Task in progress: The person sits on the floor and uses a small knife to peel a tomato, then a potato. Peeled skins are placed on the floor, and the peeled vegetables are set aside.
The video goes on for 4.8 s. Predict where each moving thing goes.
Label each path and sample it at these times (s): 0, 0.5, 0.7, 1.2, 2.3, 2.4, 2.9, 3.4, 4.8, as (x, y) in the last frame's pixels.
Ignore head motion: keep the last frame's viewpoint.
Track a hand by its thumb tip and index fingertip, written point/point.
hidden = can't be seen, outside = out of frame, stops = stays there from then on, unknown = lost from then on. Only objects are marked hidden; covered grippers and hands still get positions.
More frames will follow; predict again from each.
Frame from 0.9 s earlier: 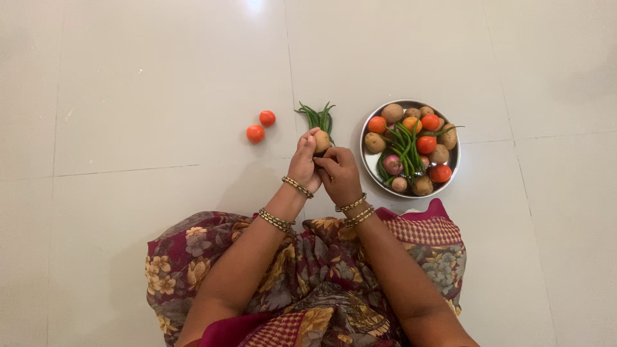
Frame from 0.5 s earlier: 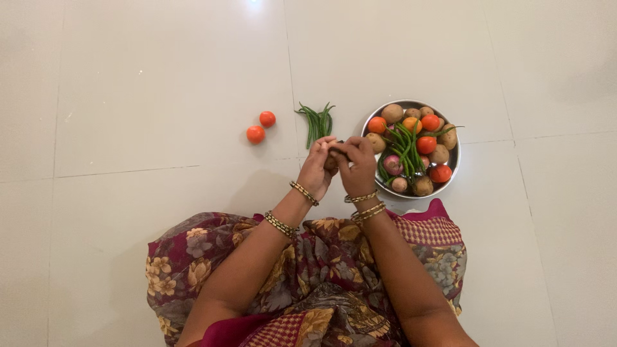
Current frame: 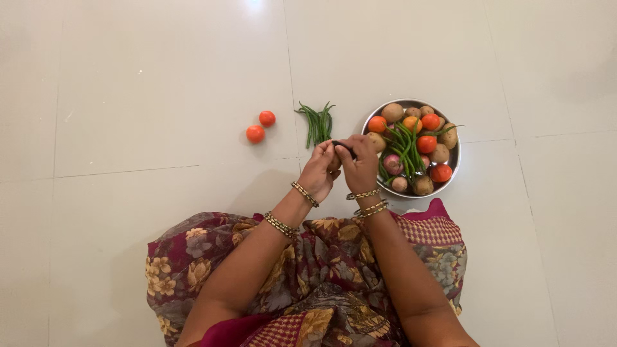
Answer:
brown potato: (333, 157) (323, 143) (325, 143) (340, 157) (334, 153) (338, 156) (325, 143) (326, 141) (338, 156)
small dark scrub pad: (342, 147) (323, 153) (326, 152) (346, 144) (342, 148) (350, 143) (331, 153) (330, 151) (345, 144)
left hand: (330, 145)/(337, 143) (310, 136)/(321, 131) (313, 136)/(326, 131) (341, 156)/(343, 147) (328, 148)/(336, 140) (334, 148)/(342, 140) (319, 140)/(326, 132) (318, 140)/(326, 132) (336, 149)/(341, 141)
right hand: (339, 147)/(341, 141) (322, 165)/(319, 155) (326, 163)/(324, 155) (347, 145)/(346, 138) (345, 149)/(345, 142) (349, 144)/(350, 138) (332, 160)/(331, 155) (332, 154)/(330, 147) (345, 144)/(349, 139)

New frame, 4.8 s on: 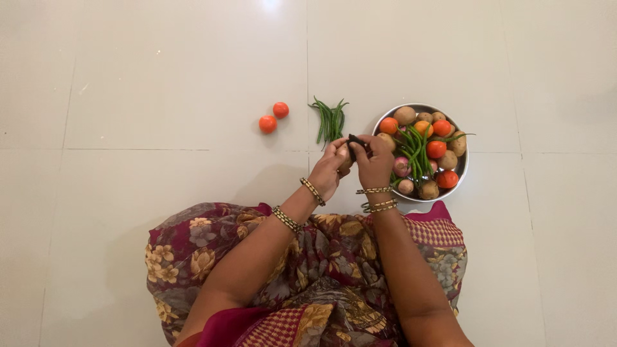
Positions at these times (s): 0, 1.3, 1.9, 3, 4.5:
brown potato: (345, 155) (347, 155) (331, 139) stops
small dark scrub pad: (354, 144) (357, 145) (336, 151) stops
left hand: (344, 148)/(349, 141) (343, 145)/(350, 139) (323, 134)/(329, 126) (321, 132)/(334, 129) (325, 137)/(330, 130)
right hand: (354, 144)/(358, 139) (359, 143)/(362, 139) (341, 162)/(338, 155) (338, 161)/(332, 153) (333, 161)/(334, 155)

